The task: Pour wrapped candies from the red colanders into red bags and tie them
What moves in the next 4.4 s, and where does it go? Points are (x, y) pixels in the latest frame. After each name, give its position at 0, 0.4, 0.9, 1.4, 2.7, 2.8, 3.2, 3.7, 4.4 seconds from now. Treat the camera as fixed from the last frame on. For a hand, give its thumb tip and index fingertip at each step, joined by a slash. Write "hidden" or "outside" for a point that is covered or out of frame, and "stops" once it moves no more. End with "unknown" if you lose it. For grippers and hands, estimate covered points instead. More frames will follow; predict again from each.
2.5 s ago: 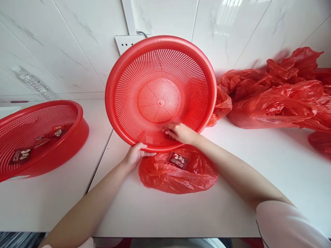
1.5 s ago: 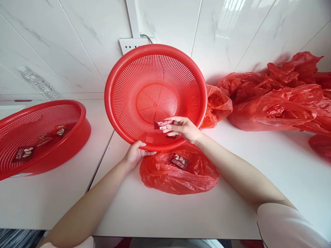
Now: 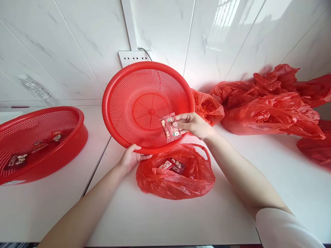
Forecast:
red plastic colander: (148, 107) (149, 108) (150, 109) (155, 108) (138, 95) (139, 88) (86, 26) hidden outside
red plastic colander: (40, 145) (40, 145) (40, 145) (40, 145) (12, 152) (29, 144) (101, 126) (124, 114) (129, 113)
dark red flower-patterned candy packet: (171, 127) (165, 124) (165, 120) (163, 129) (170, 169) stops
left hand: (142, 147)/(151, 145) (142, 148)/(151, 145) (143, 148)/(151, 144) (144, 150)/(152, 149) (91, 136)/(75, 126) (100, 137)/(86, 124) (112, 144)/(119, 138) (136, 145)/(144, 140) (144, 152)/(150, 140)
right hand: (174, 125)/(170, 123) (175, 128)/(171, 126) (175, 124)/(168, 118) (173, 133)/(170, 125) (174, 127)/(179, 121) (177, 126)/(182, 118) (176, 120)/(182, 109) (56, 192)/(62, 168) (60, 174)/(60, 144)

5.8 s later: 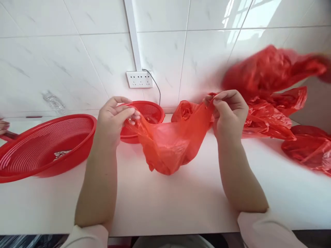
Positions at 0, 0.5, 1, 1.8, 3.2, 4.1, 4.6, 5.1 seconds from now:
red plastic bag: (170, 146) (171, 136) (172, 134) (165, 153) (176, 139) (179, 143) (214, 158) outside
left hand: (135, 111)/(133, 105) (157, 129)/(150, 108) (153, 106)/(156, 117) (169, 119)/(178, 134) (160, 129)/(148, 134) (155, 141)/(150, 140) (153, 136)/(150, 137) (151, 135)/(148, 137)
right hand: (215, 102)/(215, 102) (188, 117)/(187, 103) (203, 100)/(198, 107) (182, 126)/(179, 126) (200, 120)/(196, 116) (192, 132)/(192, 124) (214, 147)/(213, 147) outside

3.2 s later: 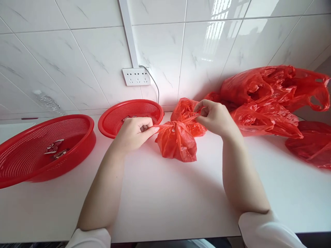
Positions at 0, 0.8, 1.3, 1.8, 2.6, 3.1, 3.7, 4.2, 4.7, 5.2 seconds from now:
red plastic bag: (176, 141) (179, 144) (216, 159) outside outside hidden hidden hidden hidden hidden
red plastic bag: (186, 113) (186, 113) (186, 113) (186, 113) (190, 116) (177, 121) (176, 126) (169, 123) (173, 134) (175, 151)
left hand: (158, 129)/(145, 136) (153, 142)/(149, 141) (151, 137)/(148, 138) (149, 136)/(146, 138) (151, 138)/(147, 139) (161, 126)/(154, 108) (181, 140)/(177, 131) (161, 120)/(163, 117) (171, 130)/(172, 126) (172, 141)/(169, 149)
right hand: (201, 119)/(197, 114) (192, 131)/(193, 123) (217, 147)/(215, 146) outside (194, 121)/(192, 117) unknown

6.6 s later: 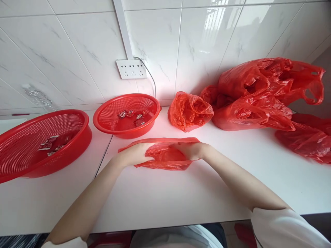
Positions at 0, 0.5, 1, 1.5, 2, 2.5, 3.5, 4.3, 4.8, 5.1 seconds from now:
red plastic colander: (127, 116) (127, 116) (127, 116) (127, 116) (124, 115) (119, 94) (134, 107) (140, 106) stops
red plastic bag: (164, 154) (159, 162) (160, 164) (158, 162) (162, 155) stops
small orange wrapped candy: hidden hidden hidden hidden (143, 109) (143, 109) hidden (166, 131) (163, 154) (163, 154)
left hand: (153, 159)/(158, 153) (147, 166)/(152, 158) (154, 171)/(159, 148) (144, 144)/(147, 140) (131, 136)/(137, 133) (125, 134)/(131, 128) (139, 144)/(144, 141) (143, 144)/(148, 142) stops

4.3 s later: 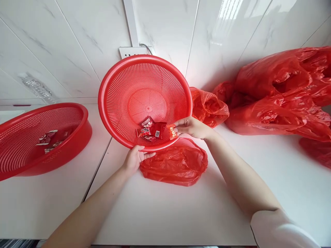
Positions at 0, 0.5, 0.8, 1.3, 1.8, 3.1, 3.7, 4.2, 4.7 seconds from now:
small orange wrapped candy: (173, 132) (169, 159) (169, 159) (169, 159) (169, 159) (169, 159) (169, 159) (169, 159) hidden
maroon and white candy packet: (150, 138) (150, 138) (149, 139) (153, 132) (153, 135) (167, 167) (167, 167) (167, 167) hidden
red candy packet with yellow lettering: (159, 130) (159, 130) (159, 130) (159, 130) (159, 130) (158, 140) (161, 129) (161, 134) (173, 162)
right hand: (174, 131)/(168, 130) (168, 136)/(161, 136) (155, 146)/(149, 134) (158, 132)/(152, 130) (164, 138)/(156, 135) (164, 155)/(156, 137) (167, 129)/(164, 132) (168, 133)/(167, 137) (162, 130)/(159, 130)

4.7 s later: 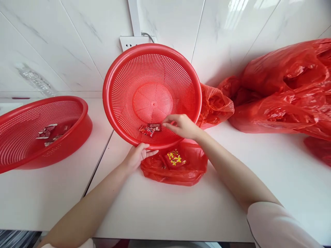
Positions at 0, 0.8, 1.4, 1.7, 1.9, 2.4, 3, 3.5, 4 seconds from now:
red plastic colander: (152, 96) (152, 98) (153, 97) (153, 97) (151, 98) (155, 97) (155, 99) (137, 105) (145, 108)
red candy packet with round logo: (149, 130) (160, 127) (160, 129) (168, 137) (194, 156) stops
maroon and white candy packet: (155, 127) (155, 127) (155, 127) (155, 127) (155, 127) (156, 128) (161, 132) (173, 129) (161, 154)
left hand: (150, 144)/(155, 137) (150, 144)/(154, 136) (150, 144)/(156, 137) (150, 143)/(156, 139) (149, 143)/(155, 139) (151, 144)/(156, 140) (150, 144)/(153, 140) (135, 133)/(142, 130) (128, 127)/(131, 129)
right hand: (164, 126)/(161, 125) (163, 130)/(156, 122) (163, 133)/(156, 124) (173, 138)/(166, 135) (190, 141)/(178, 144) (163, 131)/(157, 122) (161, 129)/(154, 129) (173, 126)/(168, 128) (168, 134)/(168, 135)

